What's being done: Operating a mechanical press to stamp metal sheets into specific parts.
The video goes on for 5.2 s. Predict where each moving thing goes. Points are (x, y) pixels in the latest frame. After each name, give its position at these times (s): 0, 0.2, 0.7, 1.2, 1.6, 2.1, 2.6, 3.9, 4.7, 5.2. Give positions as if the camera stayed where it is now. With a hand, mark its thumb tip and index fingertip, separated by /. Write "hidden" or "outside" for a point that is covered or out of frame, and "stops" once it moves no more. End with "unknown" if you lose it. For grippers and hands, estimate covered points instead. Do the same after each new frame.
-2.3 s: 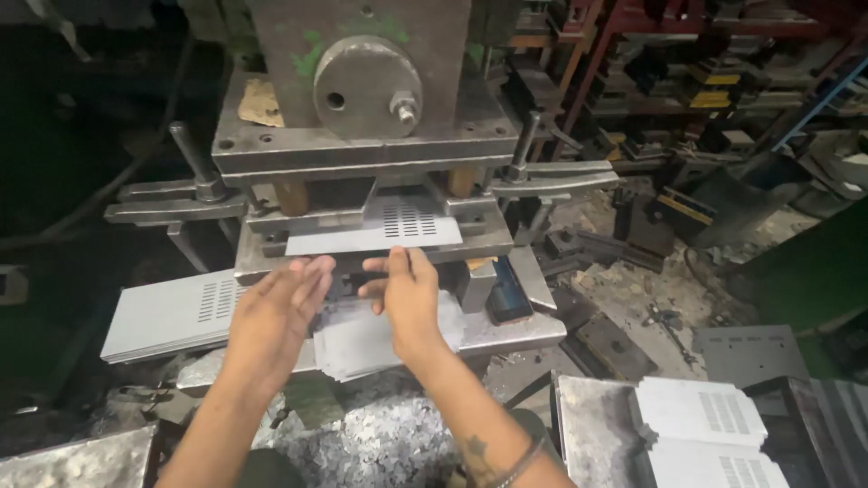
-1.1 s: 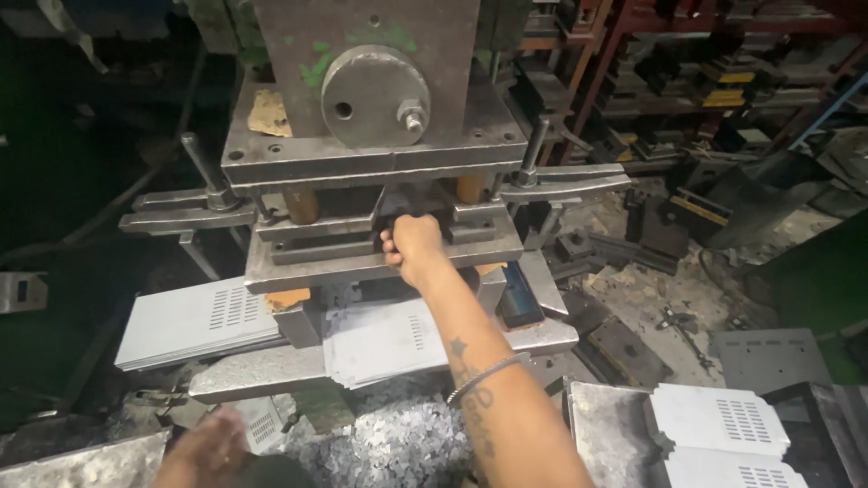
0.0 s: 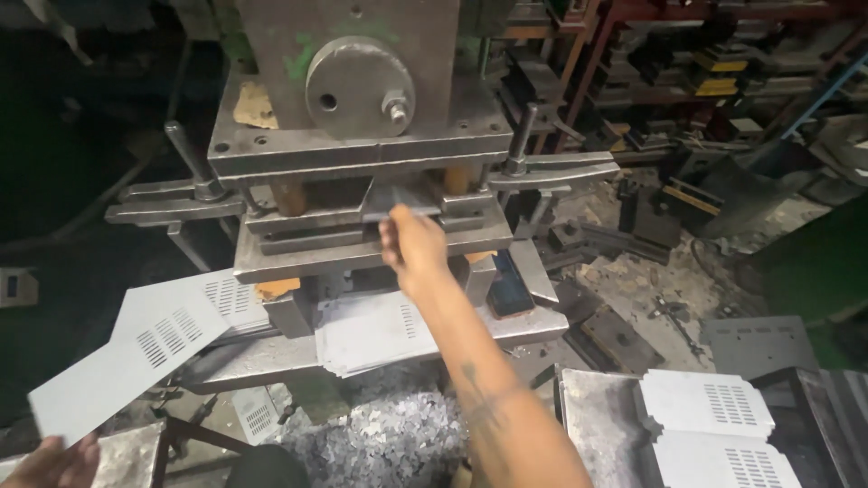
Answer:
slotted metal sheet: (393, 202) (386, 282) (381, 331) (381, 331) (381, 331) (381, 331) (381, 331) hidden hidden hidden
slotted metal sheet: (129, 366) (86, 393) (360, 277) (395, 194) (399, 193) (401, 192) (398, 201) (380, 326) stops
slotted metal sheet: (203, 298) (203, 298) (203, 298) (203, 298) (203, 298) (178, 311) (160, 328) (386, 212) (394, 194) (406, 188)
left hand: (60, 431)/(73, 426) (58, 428)/(71, 425) (263, 318)/(282, 313) (264, 349)/(283, 341) (117, 373)/(124, 369) (107, 352)/(109, 358) (91, 397)/(106, 389) (298, 283)/(317, 276) (216, 436)/(233, 428) (99, 414)/(145, 409)
right hand: (394, 214)/(391, 220) (416, 307)/(410, 305) (390, 340)/(381, 339) (391, 211)/(379, 218) (397, 220)/(386, 218) (401, 216)/(388, 216) (400, 218)/(383, 212) (392, 206)/(382, 212) (403, 210)/(393, 213) (400, 215)/(392, 215)

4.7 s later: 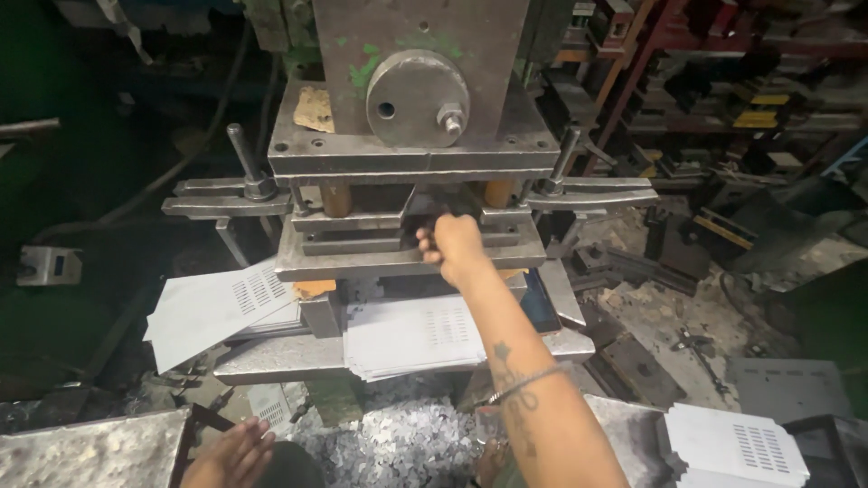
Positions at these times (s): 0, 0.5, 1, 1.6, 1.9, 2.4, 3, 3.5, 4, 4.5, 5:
slotted metal sheet: (434, 205) (445, 199) (442, 204) (440, 211) (433, 213) (421, 331) (418, 335) (418, 335) (418, 335) (418, 335) hidden
slotted metal sheet: (220, 313) (220, 313) (219, 312) (198, 328) (199, 327) (244, 326) (439, 211) (446, 202) (442, 201) (436, 205) (422, 314)
slotted metal sheet: hidden hidden hidden hidden hidden hidden (228, 315) (228, 315) (223, 311) (205, 329) (193, 329)
left hand: (240, 428)/(256, 422) (137, 396)/(177, 396) (154, 370)/(172, 371) (128, 386)/(137, 384) (128, 395)/(140, 395) (158, 381)/(178, 377) (346, 279)/(366, 278) (201, 386)/(219, 391) (162, 355)/(166, 367) (150, 377)/(156, 390) (137, 392)/(131, 385)
right hand: (440, 221)/(430, 223) (437, 225)/(429, 225) (438, 219)/(430, 223) (436, 227)/(427, 223) (440, 226)/(434, 231) (444, 361)/(431, 376) (423, 232)/(417, 237) (442, 228)/(434, 225) (437, 222)/(430, 219) (434, 217)/(419, 214) (455, 341)/(443, 348)

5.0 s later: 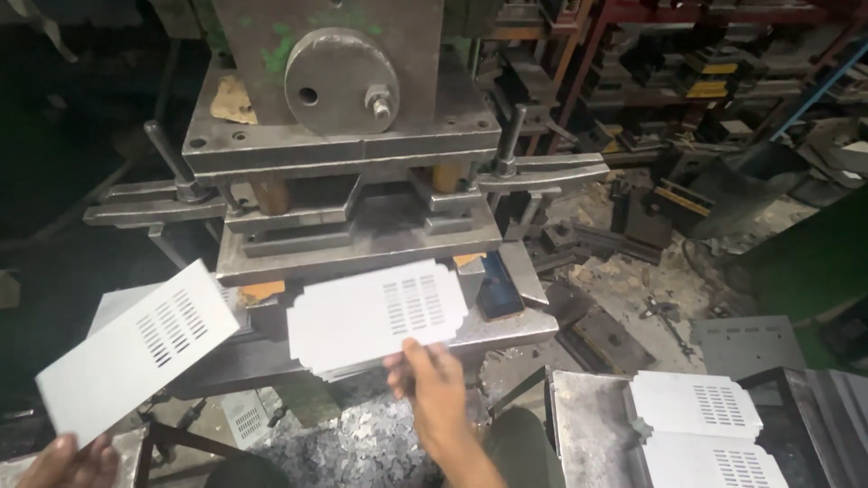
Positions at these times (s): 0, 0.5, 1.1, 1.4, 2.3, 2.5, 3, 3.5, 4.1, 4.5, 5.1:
slotted metal sheet: (377, 314) (368, 336) (368, 336) (368, 336) (368, 336) (368, 336) (368, 336) hidden hidden hidden hidden
slotted metal sheet: (138, 352) (377, 244) (390, 195) (387, 197) (387, 205) (390, 200) (389, 195) (367, 309) (367, 339) stops
slotted metal sheet: (119, 306) (119, 306) (119, 306) (119, 306) (155, 342) (158, 346) (149, 356) (109, 373) (351, 272) (380, 195) (385, 193)
left hand: (80, 425)/(75, 417) (292, 272)/(308, 272) (146, 355)/(161, 351) (70, 357)/(62, 371) (79, 400)/(94, 406) (80, 408)/(98, 410) (81, 423)/(89, 429) (38, 443)/(46, 447) (281, 297)/(295, 302) (286, 287)/(302, 278) (85, 345)/(66, 357)
right hand: (410, 340)/(399, 348) (380, 280)/(367, 277) (393, 215)/(383, 213) (382, 224)/(373, 224) (385, 220)/(372, 218) (389, 220)/(375, 217) (386, 204)/(378, 201) (411, 329)/(399, 338) (398, 336)/(390, 344) (377, 212)/(369, 225) (385, 219)/(373, 219)

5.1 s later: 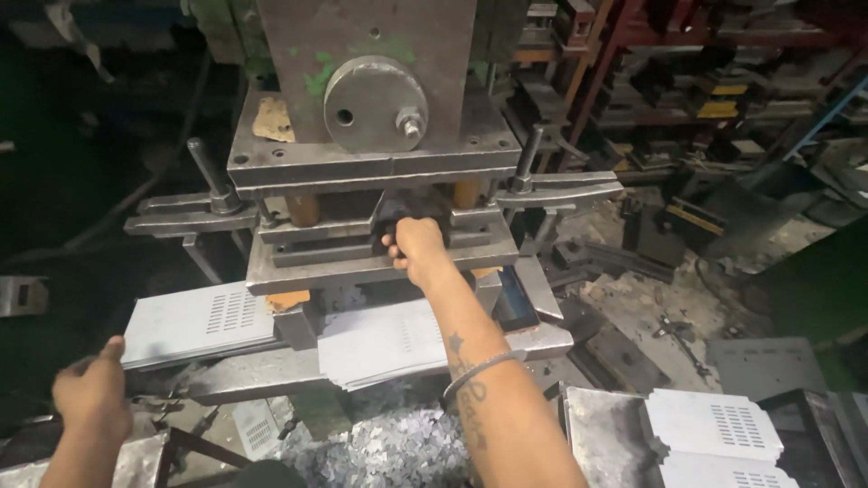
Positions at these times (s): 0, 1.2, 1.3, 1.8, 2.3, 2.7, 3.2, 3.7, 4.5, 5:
slotted metal sheet: (407, 206) (396, 338) (391, 336) (387, 343) (387, 343) (387, 343) (387, 343) (387, 343) hidden hidden
slotted metal sheet: (198, 323) (191, 334) (182, 342) (183, 341) (406, 230) (407, 207) (406, 209) (406, 214) (398, 339) (376, 346)
slotted metal sheet: hidden hidden hidden hidden (193, 339) (193, 339) (191, 341) (185, 345) (237, 335) (405, 214)
left hand: (112, 348)/(92, 359) (128, 386)/(141, 395) (117, 401)/(135, 409) (84, 403)/(106, 403) (314, 266)/(343, 270) (226, 400)/(251, 400) (102, 376)/(131, 393) (101, 399)/(119, 408) (161, 389)/(180, 395) (294, 284)/(315, 283)
right hand: (402, 230)/(391, 230) (426, 354)/(417, 360) (421, 351)/(410, 368) (418, 377)/(403, 393) (396, 243)/(381, 256) (414, 220)/(403, 224) (400, 234)/(392, 233) (402, 231)/(391, 226) (430, 373)/(421, 400) (395, 231)/(389, 245)

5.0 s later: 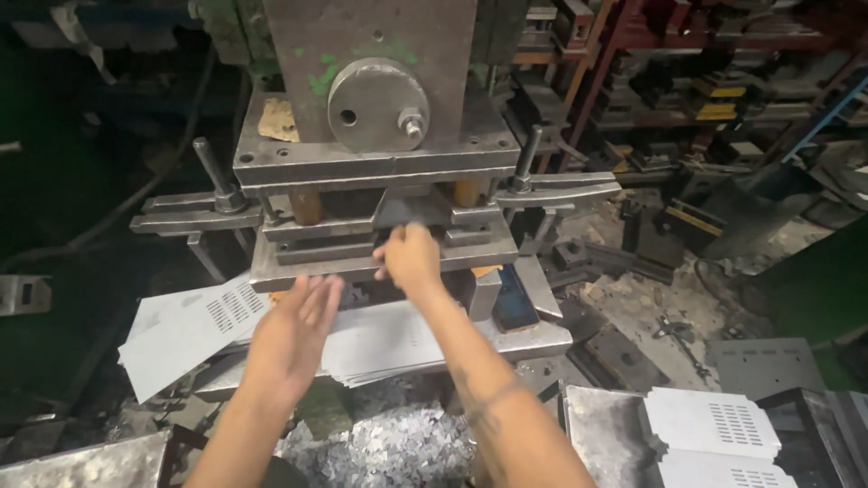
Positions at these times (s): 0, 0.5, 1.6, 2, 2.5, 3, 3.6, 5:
slotted metal sheet: (407, 211) (414, 209) (408, 204) (406, 202) (402, 325) (381, 346) (381, 346) hidden
slotted metal sheet: (194, 335) (194, 335) (135, 386) (123, 404) (89, 417) (375, 279) (405, 207) (402, 312)
slotted metal sheet: hidden hidden (180, 320) (180, 320) (180, 320) (180, 320) (180, 320) (112, 411)
left hand: (297, 280)/(317, 278) (173, 419)/(195, 418) (60, 460)/(81, 457) (45, 470)/(74, 458) outside (283, 316)/(293, 318) (222, 409)/(241, 404) (82, 446)/(89, 444)
right hand: (397, 229)/(391, 242) (412, 236)/(403, 236) (398, 251)/(384, 259) (404, 213)/(398, 202) (434, 362)/(424, 367) (399, 336)/(389, 320) (411, 219)/(396, 223) (436, 337)/(428, 342)

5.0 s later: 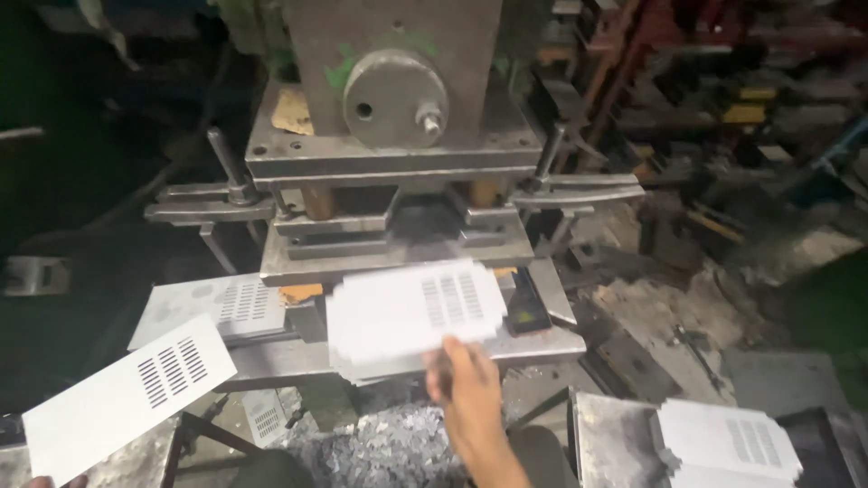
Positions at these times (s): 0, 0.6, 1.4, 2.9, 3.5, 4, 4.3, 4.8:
slotted metal sheet: (415, 310) (397, 344) (397, 344) hidden hidden hidden hidden hidden
slotted metal sheet: (130, 396) (404, 270) (427, 209) (412, 326) (395, 341) stops
slotted metal sheet: (212, 306) (212, 306) (212, 306) (151, 360) (416, 229) (427, 207) stops
left hand: (101, 426)/(107, 425) (313, 297)/(328, 296) (108, 355)/(108, 356) (51, 429)/(69, 424) (328, 274)/(345, 272) (184, 369)/(201, 359) (123, 339)/(95, 351) (112, 352)/(115, 351)
right hand: (448, 337)/(440, 342) (410, 314)/(397, 312) (422, 232)/(410, 230) (444, 355)/(429, 363) (412, 248)/(400, 254) (427, 230)/(415, 224) (422, 234)/(410, 231) (420, 230)/(407, 231)

